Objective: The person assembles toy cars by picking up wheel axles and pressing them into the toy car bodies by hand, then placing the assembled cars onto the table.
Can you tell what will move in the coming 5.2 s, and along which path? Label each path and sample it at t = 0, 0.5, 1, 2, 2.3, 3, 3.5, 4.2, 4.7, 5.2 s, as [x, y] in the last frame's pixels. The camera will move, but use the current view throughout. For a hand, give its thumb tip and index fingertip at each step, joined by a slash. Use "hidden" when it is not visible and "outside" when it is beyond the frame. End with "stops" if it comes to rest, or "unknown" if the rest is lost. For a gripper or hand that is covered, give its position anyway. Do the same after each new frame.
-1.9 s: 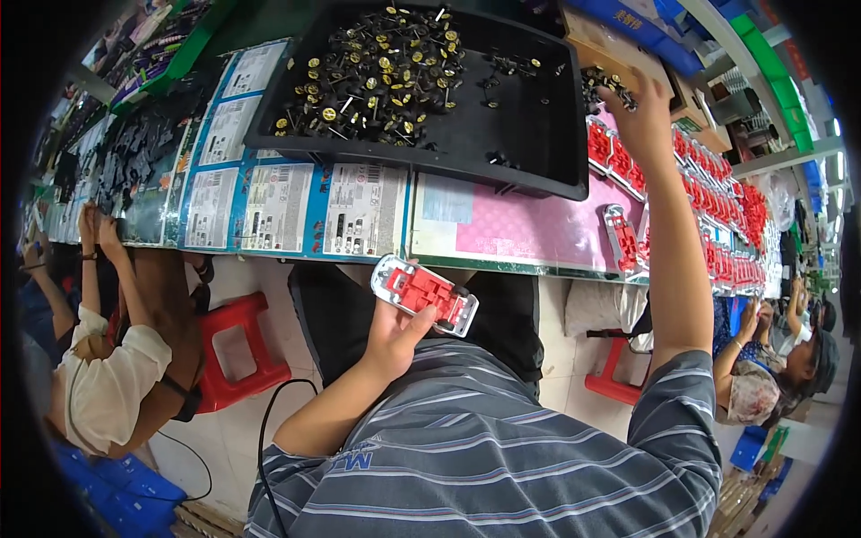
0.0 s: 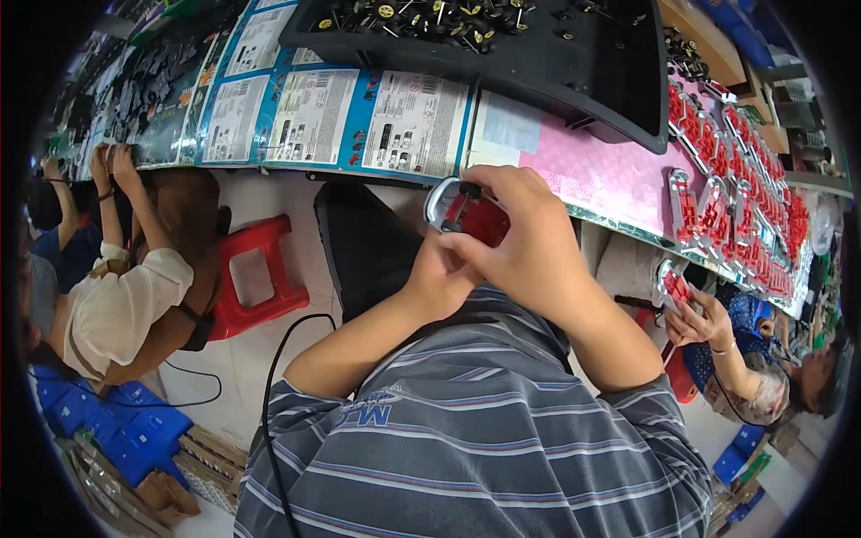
red and silver toy car body: [471, 215] [357, 161] [235, 101] [136, 110] hidden hidden hidden hidden hidden hidden
red and silver toy car body: [682, 206] [682, 206] [642, 187] [496, 232] [483, 217] [493, 221] [494, 224] [479, 218] [476, 231] [472, 231]
axle with black wheels: hidden [413, 188] [245, 118] hidden hidden hidden hidden hidden hidden hidden
axle with black wheels: [459, 207] [338, 150] [224, 90] hidden hidden hidden hidden hidden hidden hidden
axle with black wheels: hidden hidden hidden [664, 51] [712, 78] [542, 228] [539, 233] [527, 222] [525, 234] [520, 232]
axle with black wheels: hidden hidden hidden hidden hidden hidden [577, 28] [554, 227] [541, 236] [538, 234]
left hand: [495, 264]/[487, 204] [372, 176]/[359, 137] [219, 95]/[228, 103] [512, 245]/[513, 218] [495, 231]/[498, 200] [513, 241]/[515, 201] [510, 239]/[514, 205] [496, 242]/[499, 191] [496, 260]/[496, 201] [497, 260]/[494, 197]
right hand: [467, 240]/[480, 178] [556, 237]/[581, 197] [641, 219]/[668, 181] [655, 48]/[666, 64] [721, 89]/[714, 81] [539, 262]/[548, 242] [575, 39]/[579, 26] [560, 264]/[574, 220] [548, 274]/[554, 223] [542, 272]/[553, 217]

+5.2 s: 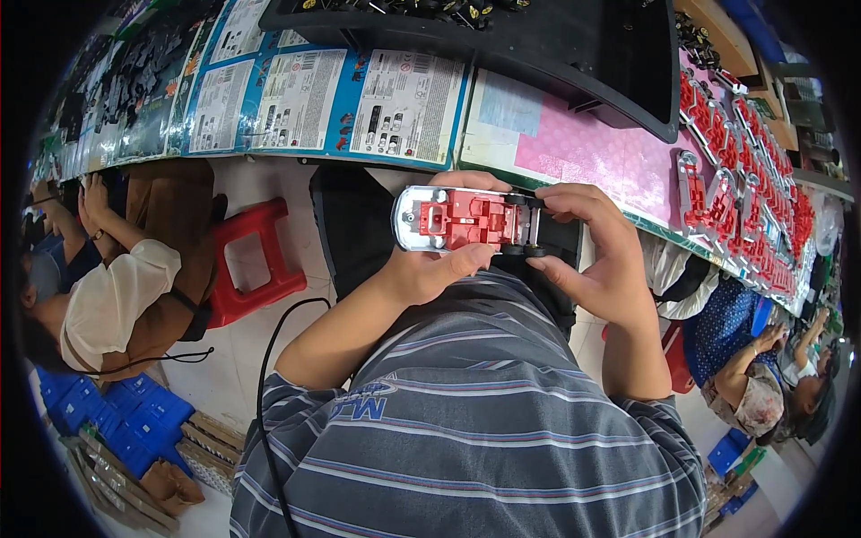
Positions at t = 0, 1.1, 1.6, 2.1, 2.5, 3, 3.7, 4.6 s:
red and silver toy car body: [464, 221] [484, 243] [480, 236] [448, 177] [243, 77] [218, 84] stops
red and silver toy car body: [691, 190] [691, 190] [691, 190] [691, 190] [693, 189] [699, 190] [473, 222] [495, 195]
axle with black wheels: [514, 225] [530, 252] [523, 248] [488, 194] [265, 79] [241, 89] [210, 105] [210, 105]
axle with black wheels: [534, 226] [454, 237] [445, 228] [408, 158] [217, 68] [220, 64] stops
left hand: [490, 253]/[489, 184] [516, 284]/[515, 210] [506, 272]/[506, 206] [449, 182]/[460, 171] [233, 65]/[256, 79] [211, 75]/[188, 83] [513, 259]/[502, 187] [530, 239]/[519, 180]
right hand: [540, 264]/[552, 206] [540, 238]/[545, 228] [518, 282]/[536, 213] [497, 250]/[528, 175] [678, 210]/[697, 192] [692, 215]/[708, 205] [695, 103]/[696, 98] [615, 220]/[645, 168]

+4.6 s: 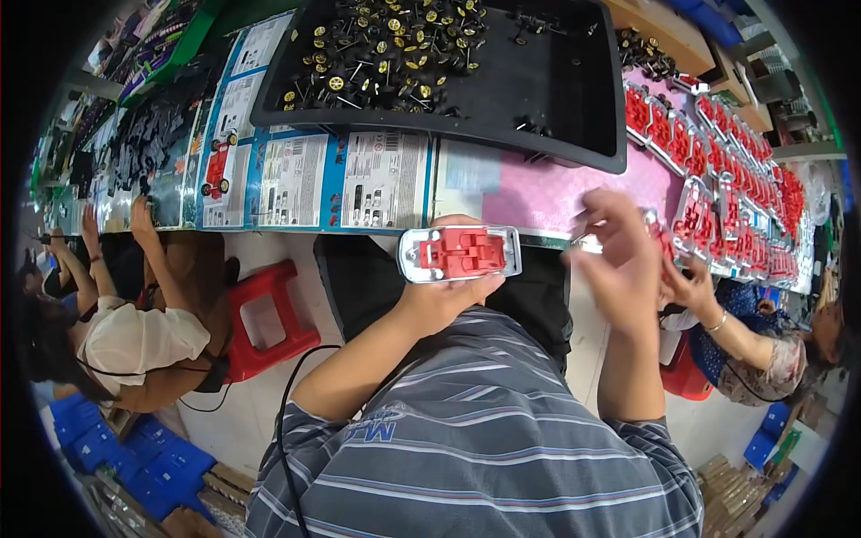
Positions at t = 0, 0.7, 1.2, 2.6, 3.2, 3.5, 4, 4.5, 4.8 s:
red and silver toy car body: [460, 253] [439, 240] [431, 178] stops
axle with black wheels: [580, 235] [527, 239] [531, 228] [495, 251] [470, 250] [469, 255] [473, 248] [481, 256] [473, 265]
left hand: [497, 286]/[482, 235] [488, 268]/[477, 230] [465, 196]/[399, 151] [485, 281]/[481, 267] [474, 281]/[467, 273] [470, 278]/[460, 274] [472, 274]/[466, 268] [470, 279]/[462, 276] [477, 289]/[467, 285]
right hand: [566, 257]/[589, 203] [529, 260]/[523, 259] [534, 248]/[533, 241] [491, 273]/[501, 268] [481, 275]/[490, 269] [477, 284]/[485, 276] [488, 269]/[491, 269] [468, 291]/[489, 225] [470, 294]/[478, 235]

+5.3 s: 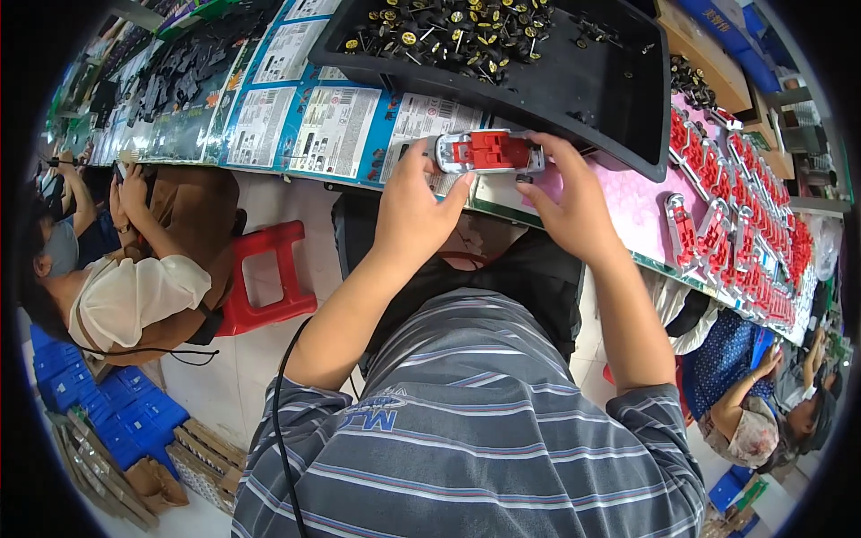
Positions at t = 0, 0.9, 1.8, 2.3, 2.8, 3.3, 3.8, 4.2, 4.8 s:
red and silver toy car body: [490, 152] [475, 231] [469, 219] [492, 203] [473, 211] [493, 214] [486, 218] [337, 142] [262, 107]
axle with black wheels: [525, 159] [516, 240] [510, 235] [523, 221] [511, 226] [458, 198] [406, 175] [367, 159] hidden
axle with black wheels: hidden hidden hidden [589, 42] [570, 122] [477, 207] [468, 208] [315, 121] hidden
left hand: [467, 179]/[438, 152] [509, 259]/[502, 201] [487, 253]/[498, 201] [502, 219]/[511, 196] [499, 238]/[499, 199] [502, 272]/[515, 236] [505, 269]/[509, 249] [330, 136]/[343, 125] [324, 136]/[300, 124]
right hand: [528, 189]/[536, 141] [514, 272]/[521, 208] [528, 268]/[551, 207] [583, 44]/[591, 26] [560, 144]/[580, 116] [471, 246]/[482, 181] [463, 245]/[479, 182] [670, 230]/[691, 212] [660, 257]/[689, 230]

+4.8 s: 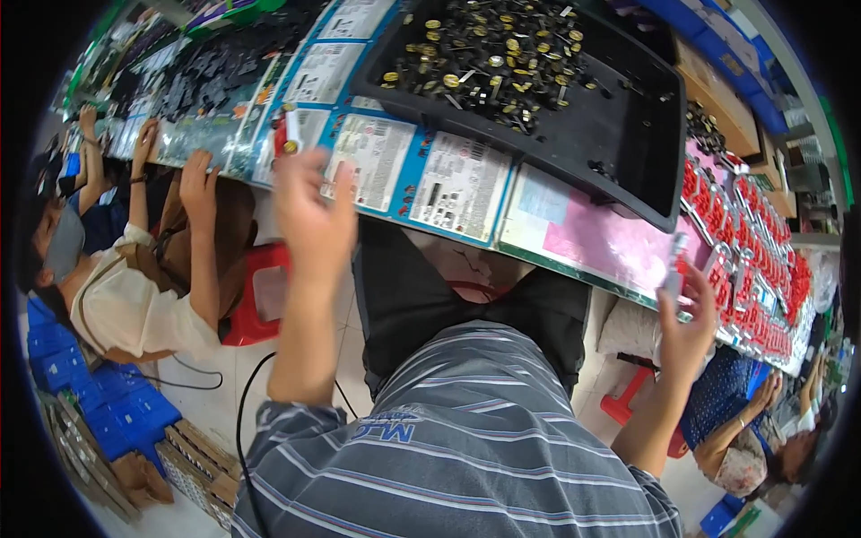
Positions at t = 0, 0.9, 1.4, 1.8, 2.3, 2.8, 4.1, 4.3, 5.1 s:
red and silver toy car body: [677, 269] [495, 273] [530, 254] [514, 266] [506, 270] [508, 270] [487, 280] [403, 212] [301, 157]
red and silver toy car body: hidden [688, 272] [688, 272] [688, 272] [688, 272] [688, 272] [688, 272] [688, 272] [598, 299]
axle with black wheels: hidden [680, 118] [582, 278] [549, 283] [538, 283] [538, 286] [518, 298] [431, 228] [300, 176]
axle with black wheels: hidden hidden hidden hidden [599, 169] [593, 154] [461, 259] [369, 186] [294, 133]
left hand: [348, 171]/[324, 157] [499, 279]/[502, 260] [531, 270]/[537, 237] [526, 284]/[530, 248] [514, 286]/[521, 249] [515, 285]/[524, 252] [496, 297]/[506, 256] [384, 202]/[390, 183] [478, 277]/[485, 246]
right hand: [661, 295]/[690, 269] [667, 129]/[680, 111] [567, 305]/[594, 260] [536, 309]/[563, 260] [546, 307]/[578, 251] [592, 168]/[589, 150] [574, 260]/[574, 242] [666, 265]/[674, 253] [602, 330]/[604, 306]

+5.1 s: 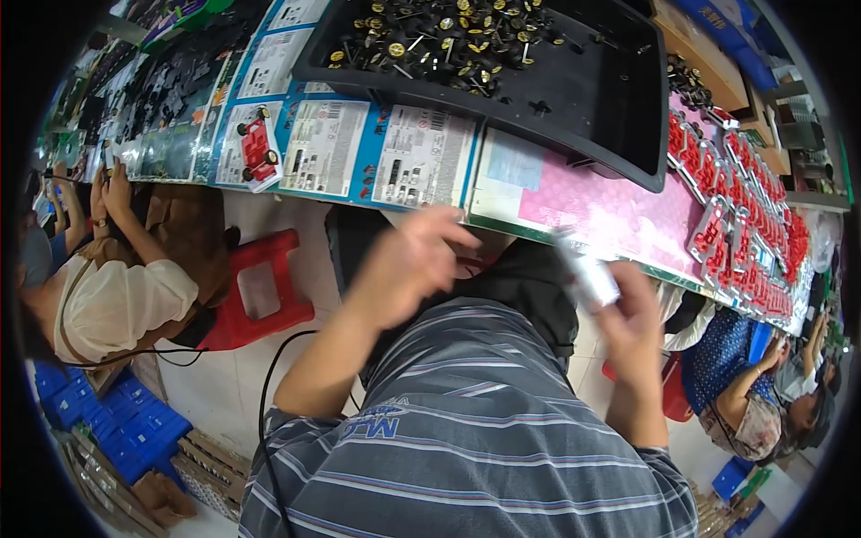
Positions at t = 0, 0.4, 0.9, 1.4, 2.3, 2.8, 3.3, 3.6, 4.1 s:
red and silver toy car body: [587, 270] [480, 296] [486, 311] [484, 244] [479, 251] [479, 247] [502, 255] [499, 266] [514, 263]
axle with black wheels: [541, 108] [564, 98] [588, 89] [523, 261] [514, 270] [525, 257] [486, 246] [474, 242] [482, 238]
left hand: [450, 253]/[459, 219] [481, 273]/[497, 256] [488, 308]/[505, 271] [480, 242]/[475, 200] [478, 253]/[469, 209] [478, 246]/[468, 205] [517, 293]/[505, 235] [513, 283]/[504, 233] [519, 278]/[506, 224]
right hand: [594, 303]/[595, 277] [603, 113]/[609, 93] [578, 98]/[592, 77] [527, 290]/[543, 245] [513, 298]/[528, 251] [528, 284]/[547, 239] [494, 275]/[504, 227] [575, 255]/[587, 239] [671, 89]/[678, 89]

